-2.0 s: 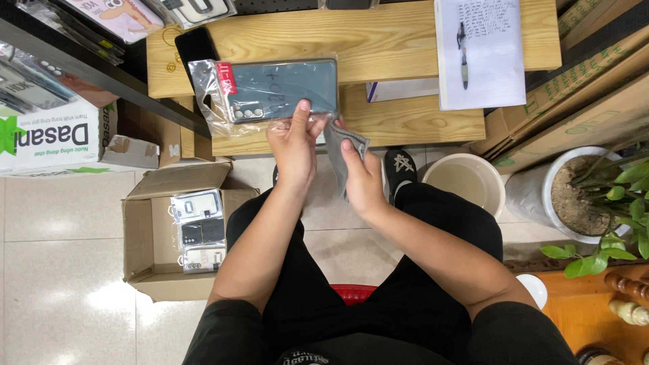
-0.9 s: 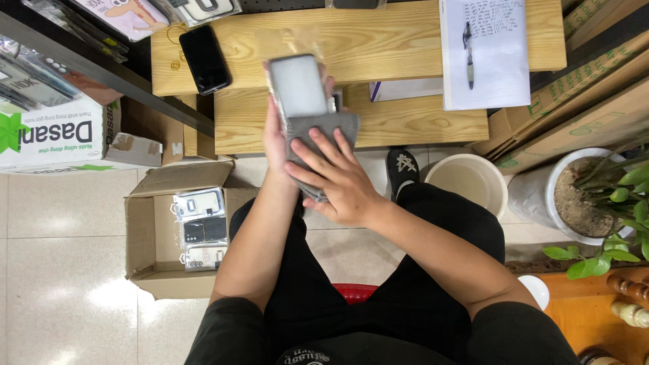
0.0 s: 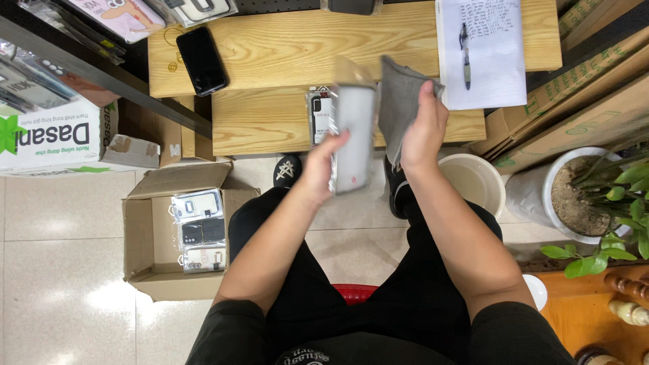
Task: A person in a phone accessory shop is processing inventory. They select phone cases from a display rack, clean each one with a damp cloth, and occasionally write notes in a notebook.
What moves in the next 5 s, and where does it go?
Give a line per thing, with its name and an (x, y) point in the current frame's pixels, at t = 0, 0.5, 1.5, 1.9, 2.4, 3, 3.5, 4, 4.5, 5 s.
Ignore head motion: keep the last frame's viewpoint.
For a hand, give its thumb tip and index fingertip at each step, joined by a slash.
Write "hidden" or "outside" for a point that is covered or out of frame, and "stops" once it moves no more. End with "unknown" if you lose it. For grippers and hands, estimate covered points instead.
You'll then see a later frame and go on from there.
teal phone case in clear plastic bag: (353, 134) (321, 107) (287, 99) (325, 117) (325, 115) (314, 105) (344, 122) (325, 97) (359, 130) (322, 106)
gray cleaning cloth: (403, 106) (329, 143) (333, 138) (352, 117) (387, 114) (348, 124) (397, 111) (333, 120) (396, 97) (322, 143)
left hand: (349, 139)/(354, 127) (288, 115)/(331, 103) (271, 93)/(288, 88) (316, 112)/(325, 105) (311, 109)/(320, 99) (302, 102)/(307, 89) (325, 114)/(334, 102) (303, 103)/(333, 91) (336, 117)/(349, 94) (299, 114)/(323, 93)
right hand: (425, 92)/(416, 89) (299, 197)/(297, 147) (337, 165)/(328, 133) (351, 140)/(342, 105) (412, 110)/(394, 86) (347, 146)/(341, 109) (416, 90)/(401, 89) (320, 160)/(315, 122) (414, 94)/(402, 74) (313, 188)/(303, 145)

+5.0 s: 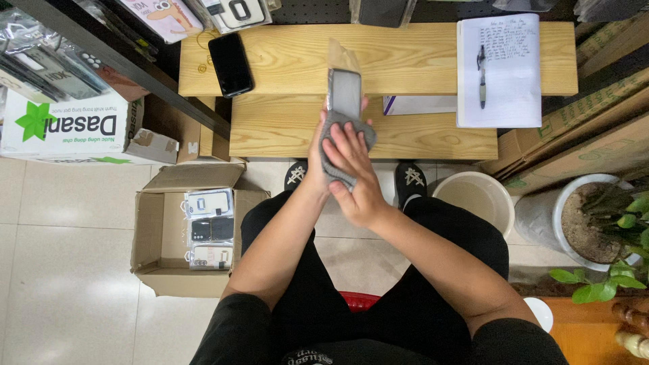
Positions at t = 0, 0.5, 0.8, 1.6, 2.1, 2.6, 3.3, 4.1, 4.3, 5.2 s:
teal phone case in clear plastic bag: (344, 112) (368, 164) (353, 161) (366, 144) (365, 173) (361, 173) (358, 154) (371, 165) (366, 188) (361, 175)
gray cleaning cloth: (345, 145) (380, 116) (365, 123) (401, 124) (378, 110) (376, 116) (369, 122) (406, 104) (375, 127) (381, 116)
left hand: (321, 118)/(346, 99) (373, 153)/(376, 116) (365, 148)/(375, 129) (368, 147)/(382, 118) (370, 159)/(379, 126) (369, 158)/(379, 123) (364, 152)/(363, 87) (366, 166)/(376, 108) (372, 169)/(381, 127) (359, 169)/(367, 113)
right hand: (332, 188)/(325, 146) (391, 153)/(375, 109) (360, 160)/(345, 128) (433, 102)/(418, 103) (364, 158)/(351, 125) (368, 161)/(350, 132) (367, 160)/(355, 122) (399, 132)/(391, 102) (354, 164)/(340, 140) (379, 148)/(363, 126)

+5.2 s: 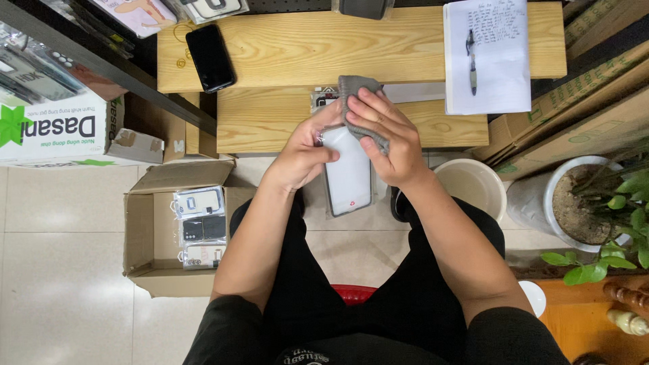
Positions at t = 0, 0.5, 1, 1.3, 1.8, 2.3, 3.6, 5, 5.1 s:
teal phone case in clear plastic bag: (347, 169) (332, 137) (348, 157) (347, 165) (345, 179) (344, 161) (340, 143) (287, 101) (298, 101)
gray cleaning cloth: (363, 107) (393, 97) (357, 118) (375, 108) (341, 120) (358, 106) (379, 105) (352, 143) (354, 144)
left hand: (344, 163)/(350, 106) (326, 144)/(325, 80) (342, 157)/(345, 84) (360, 166)/(370, 99) (352, 147)/(358, 98) (345, 156)/(346, 94) (334, 146)/(337, 86) (257, 96)/(234, 59) (270, 94)/(249, 59)
right hand: (362, 141)/(345, 119) (438, 82)/(403, 70) (362, 137)/(357, 104) (380, 105)/(372, 92) (341, 162)/(325, 123) (361, 130)/(348, 105) (381, 117)/(365, 99) (358, 117)/(362, 130) (357, 114)/(357, 123)

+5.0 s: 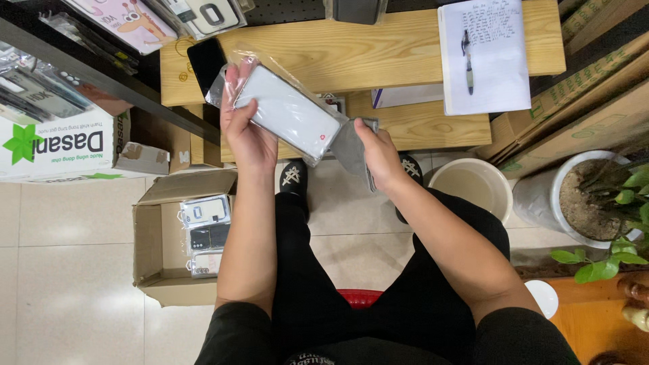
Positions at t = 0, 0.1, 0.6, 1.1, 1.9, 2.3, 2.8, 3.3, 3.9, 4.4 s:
teal phone case in clear plastic bag: (288, 112) (299, 110) (344, 109) (301, 95) (295, 99) (289, 97) (306, 106) (359, 119) (378, 164) (298, 110)
gray cleaning cloth: (354, 150) (356, 151) (401, 111) (362, 122) (355, 138) (354, 131) (353, 125) (368, 113) (399, 96) (353, 125)
left hand: (258, 107)/(236, 73) (271, 105)/(250, 72) (353, 130)/(347, 115) (314, 108)/(309, 98) (300, 100)/(304, 94) (277, 97)/(290, 91) (289, 100)/(304, 94) (336, 118)/(370, 120) (373, 152)/(381, 126) (283, 101)/(281, 85)
right hand: (358, 124)/(363, 136) (357, 121)/(357, 129) (394, 86)/(402, 88) (369, 123)/(361, 103) (363, 114)/(349, 124) (330, 175)/(324, 131) (335, 177)/(320, 137) (336, 159)/(335, 114) (433, 94)/(416, 87) (356, 150)/(348, 118)

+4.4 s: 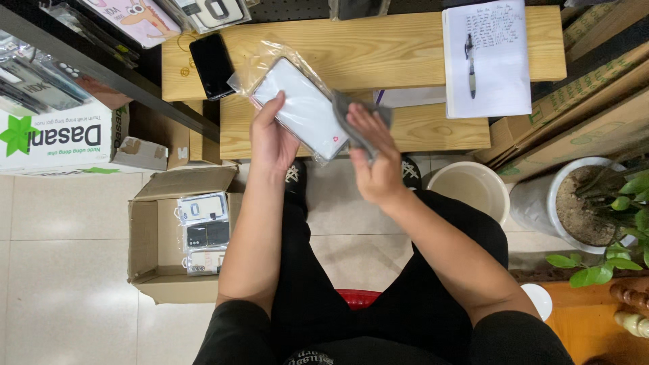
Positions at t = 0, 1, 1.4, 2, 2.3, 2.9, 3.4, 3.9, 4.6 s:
teal phone case in clear plastic bag: (301, 107) (351, 171) (351, 154) (340, 129) (349, 119) (346, 108) (285, 85) (338, 89) (326, 91)
gray cleaning cloth: (357, 124) (362, 119) (368, 118) (375, 133) (390, 116) (350, 117) (328, 149) (395, 110) (388, 113)
left hand: (286, 98)/(285, 82) (368, 152)/(368, 116) (357, 156)/(370, 127) (335, 117)/(322, 100) (345, 126)/(339, 103) (312, 112)/(344, 102) (260, 90)/(280, 78) (341, 124)/(335, 113) (342, 122)/(335, 125)
right hand: (359, 149)/(352, 117) (355, 164)/(336, 125) (374, 118)/(364, 97) (399, 101)/(393, 113) (437, 95)/(421, 94) (324, 163)/(317, 124) (333, 154)/(325, 150) (420, 100)/(399, 99) (396, 118)/(377, 110)

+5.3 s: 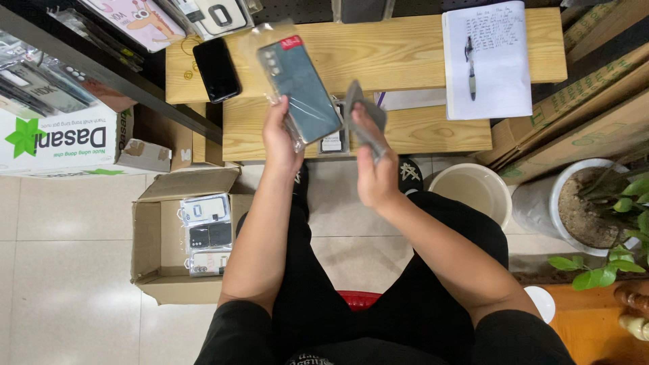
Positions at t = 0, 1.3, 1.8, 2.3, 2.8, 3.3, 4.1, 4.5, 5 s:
teal phone case in clear plastic bag: (299, 91) hidden (350, 157) (352, 146) (354, 177) (349, 153) (357, 164) (344, 134) (364, 149)
gray cleaning cloth: (365, 120) (361, 124) (365, 130) (394, 122) (360, 111) (385, 121) (393, 125) (375, 130) (387, 92)
left hand: (287, 101)/(293, 97) (357, 155)/(355, 161) (362, 157)/(362, 165) (355, 143)/(358, 109) (355, 157)/(355, 121) (350, 150)/(339, 93) (357, 158)/(350, 96) (336, 117)/(333, 97) (351, 126)/(373, 118)
right hand: (363, 151)/(350, 134) (359, 152)/(341, 124) (359, 154)/(340, 130) (416, 108)/(396, 114) (358, 157)/(339, 124) (406, 106)/(390, 121) (385, 100)/(380, 112) (403, 104)/(388, 109) (371, 136)/(361, 94)

